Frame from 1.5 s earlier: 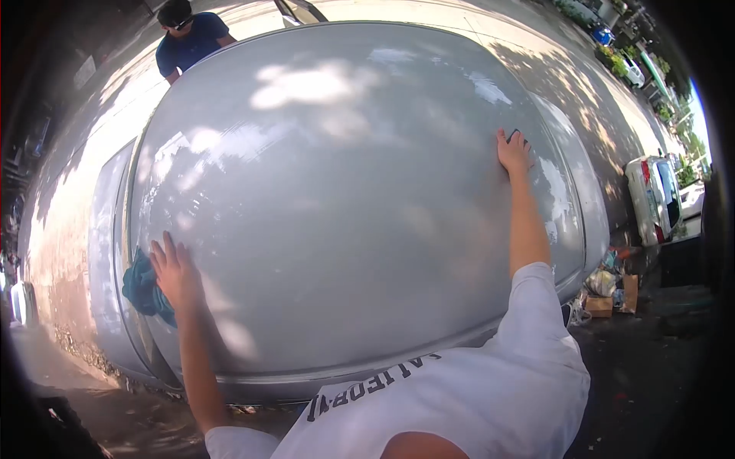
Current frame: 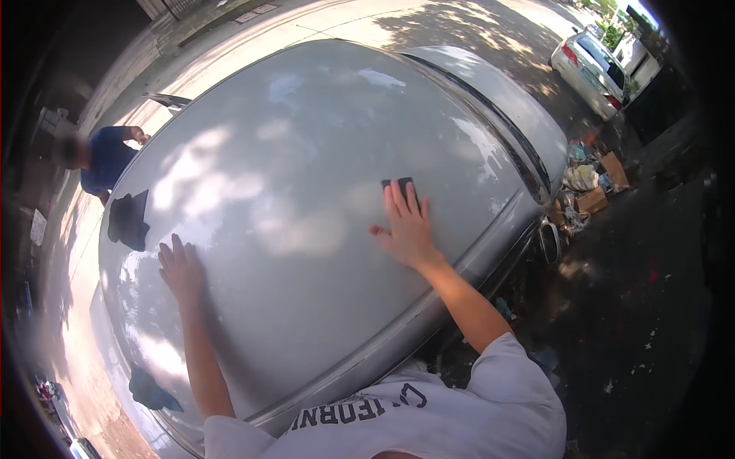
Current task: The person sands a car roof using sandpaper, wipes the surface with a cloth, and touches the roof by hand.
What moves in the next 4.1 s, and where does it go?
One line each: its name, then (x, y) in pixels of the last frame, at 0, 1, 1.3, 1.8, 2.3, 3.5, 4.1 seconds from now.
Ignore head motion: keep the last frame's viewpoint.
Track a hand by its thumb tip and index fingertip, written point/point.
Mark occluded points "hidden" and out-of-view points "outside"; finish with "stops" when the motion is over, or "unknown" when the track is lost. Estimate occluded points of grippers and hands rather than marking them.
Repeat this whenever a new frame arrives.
dark rectangular sandpaper sheet: (399, 194) (352, 74) (432, 114) (350, 253) (305, 293) stops
left hand: (189, 245)/(174, 234) (188, 250)/(173, 238) (185, 247)/(168, 237) (251, 265)/(240, 244) (225, 256)/(227, 237) (239, 227)/(252, 212) (250, 232)/(258, 211)
right hand: (397, 200)/(422, 172) (329, 78)/(347, 68) (415, 117)/(429, 106) (326, 287)/(339, 248) (250, 232)/(221, 232) (284, 213)/(251, 207) (283, 204)/(247, 200)

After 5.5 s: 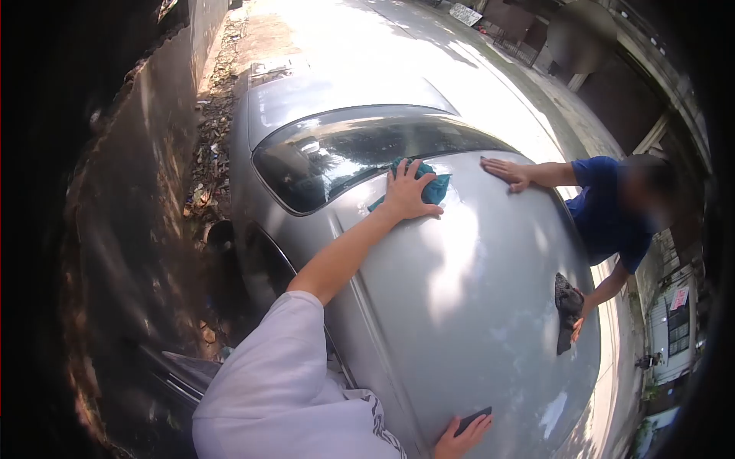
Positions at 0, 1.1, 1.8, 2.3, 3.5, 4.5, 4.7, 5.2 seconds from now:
dark rectangular sandpaper sheet: (473, 422) (384, 276) (422, 168) (363, 209) (363, 221) (360, 226) (372, 235) (438, 202)
teal cloth: (418, 184) (326, 203) (313, 207) (305, 203) stops
left hand: (440, 208)/(434, 175) (331, 211)/(319, 193) (325, 208)/(313, 196) (316, 207)/(303, 197) stops
right hand: (458, 418)/(490, 415) (378, 291)/(385, 262) (397, 176)/(406, 163) (349, 227)/(360, 202) (352, 230)/(367, 207) (339, 247)/(349, 222) (368, 247)/(374, 222) (401, 209)/(416, 194)

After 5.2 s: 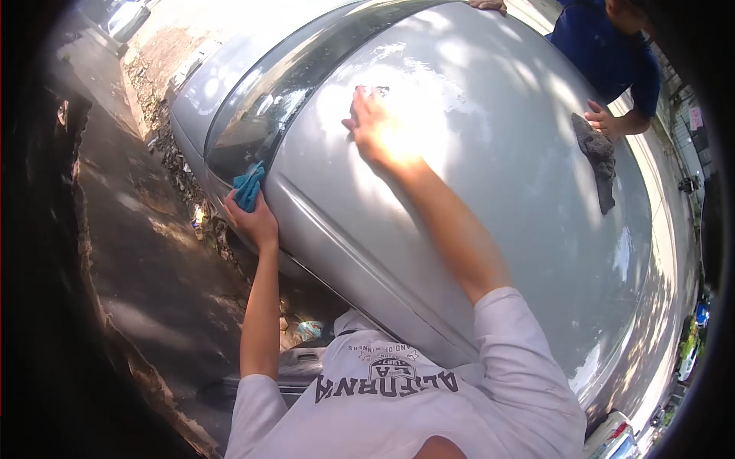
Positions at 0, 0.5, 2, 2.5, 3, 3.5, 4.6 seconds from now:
dark rectangular sandpaper sheet: (372, 101) (475, 114) (473, 132) (511, 166) (595, 264) (521, 297) (596, 203)
teal cloth: (248, 186) (244, 185) (242, 181) (244, 181) (251, 163) (454, 109) (351, 98)
left hand: (256, 188)/(237, 191) (256, 185)/(239, 190) (257, 186)/(239, 189) (258, 189)/(240, 192) (271, 169)/(248, 166) (506, 133)/(497, 98) (455, 115)/(445, 89)
right hand: (334, 134)/(344, 106) (423, 125)/(442, 103) (446, 135)/(475, 123) (490, 175)/(515, 162) (586, 256)/(597, 253) (506, 320)/(532, 301) (585, 182)/(597, 182)

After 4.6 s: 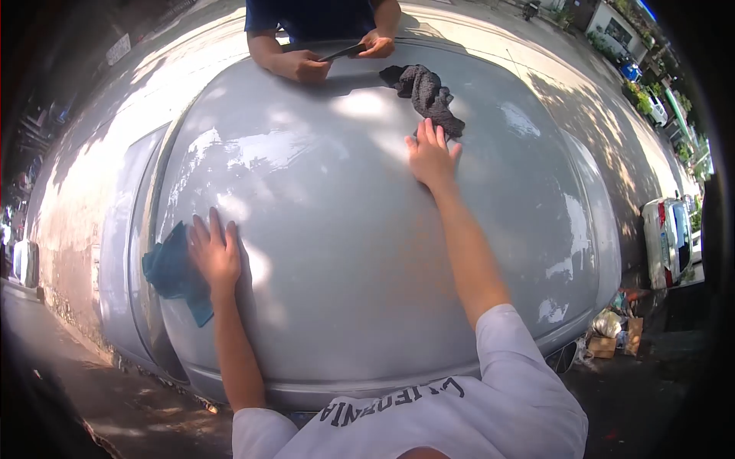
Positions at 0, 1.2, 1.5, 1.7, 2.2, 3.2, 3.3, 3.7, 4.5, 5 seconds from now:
dark rectangular sandpaper sheet: (432, 139) (239, 129) (224, 151) (225, 175) (312, 194) (296, 253) stops
left hand: (231, 226)/(211, 211) (166, 239)/(168, 223) (163, 245)/(167, 227) (158, 244)/(163, 226) (175, 222)/(177, 213) (224, 211)/(210, 199) stops
right hand: (395, 142)/(411, 124) (212, 164)/(214, 145) (206, 185)/(207, 163) (208, 204)/(210, 176) (283, 225)/(292, 186) (524, 305)/(466, 284) (520, 290)/(457, 268) (539, 382)/(495, 364) (632, 380)/(618, 434) (517, 357)/(488, 350)

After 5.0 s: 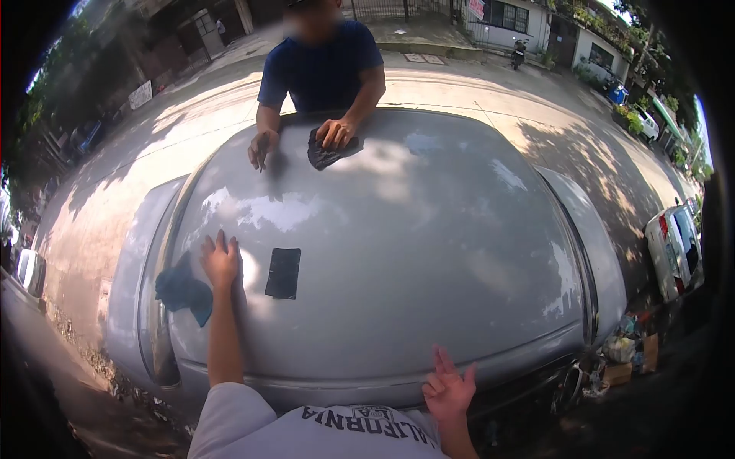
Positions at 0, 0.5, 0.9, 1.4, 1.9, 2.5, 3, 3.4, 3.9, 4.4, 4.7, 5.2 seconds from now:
dark rectangular sandpaper sheet: (283, 273) (340, 294) (435, 302) (487, 283) (488, 283) (488, 284) (488, 282) (489, 282) (488, 284) (489, 285) (491, 289) (519, 290)
teal cloth: (184, 289) (184, 289) (189, 291) (258, 293) (388, 233) (188, 289) (417, 285) (210, 236) (207, 314) (452, 259) (339, 217) (177, 273)
left hand: (233, 240)/(219, 231) (346, 298)/(332, 273) (189, 269)/(168, 260) (277, 284)/(270, 287) (399, 236)/(393, 218) (199, 266)/(185, 265) (425, 306)/(430, 282) (218, 233)/(207, 225) (224, 306)/(207, 297) (462, 279)/(461, 259) (353, 222)/(345, 207) (215, 254)/(201, 241)
right hand: (476, 361)/(441, 351) (349, 329)/(348, 297) (424, 329)/(441, 303) (485, 295)/(492, 278) (484, 294)/(491, 277) (484, 292)/(494, 276) (484, 293)/(492, 277) (484, 294)/(493, 277) (484, 294)/(495, 278) (486, 295)/(505, 281) (486, 297)/(503, 286) (517, 296)/(528, 289)

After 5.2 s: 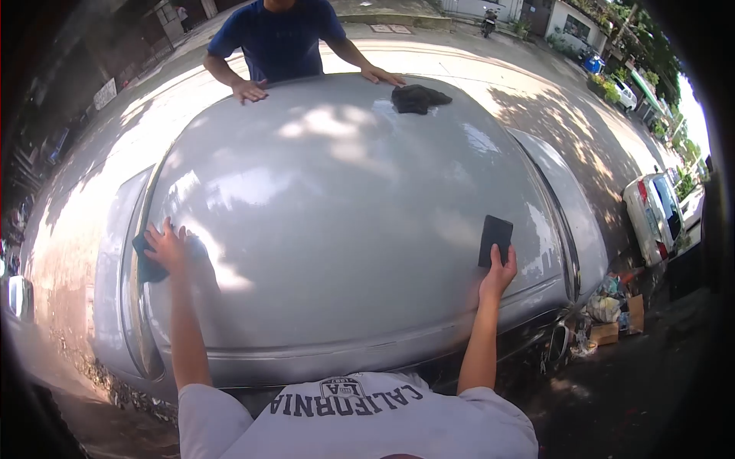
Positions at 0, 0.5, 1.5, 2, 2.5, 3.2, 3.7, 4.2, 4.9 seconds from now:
dark rectangular sandpaper sheet: (495, 241) (487, 259) (373, 129) (486, 165) (381, 164) (460, 261) (509, 251) (539, 213) (526, 186)
left hand: (185, 230)/(171, 219) (446, 257)/(450, 232) (225, 196)/(208, 186) (225, 196)/(208, 186) (229, 194)/(209, 185) (336, 206)/(328, 185) (255, 182)/(241, 169) (211, 200)/(194, 191) (210, 204)/(197, 192)
right hand: (494, 246)/(504, 239) (492, 263)/(501, 262) (357, 133)/(370, 123) (471, 165)/(482, 160) (362, 169)/(381, 156) (438, 270)/(459, 255) (488, 249)/(505, 244) (528, 202)/(537, 203) (513, 178)/(523, 179)

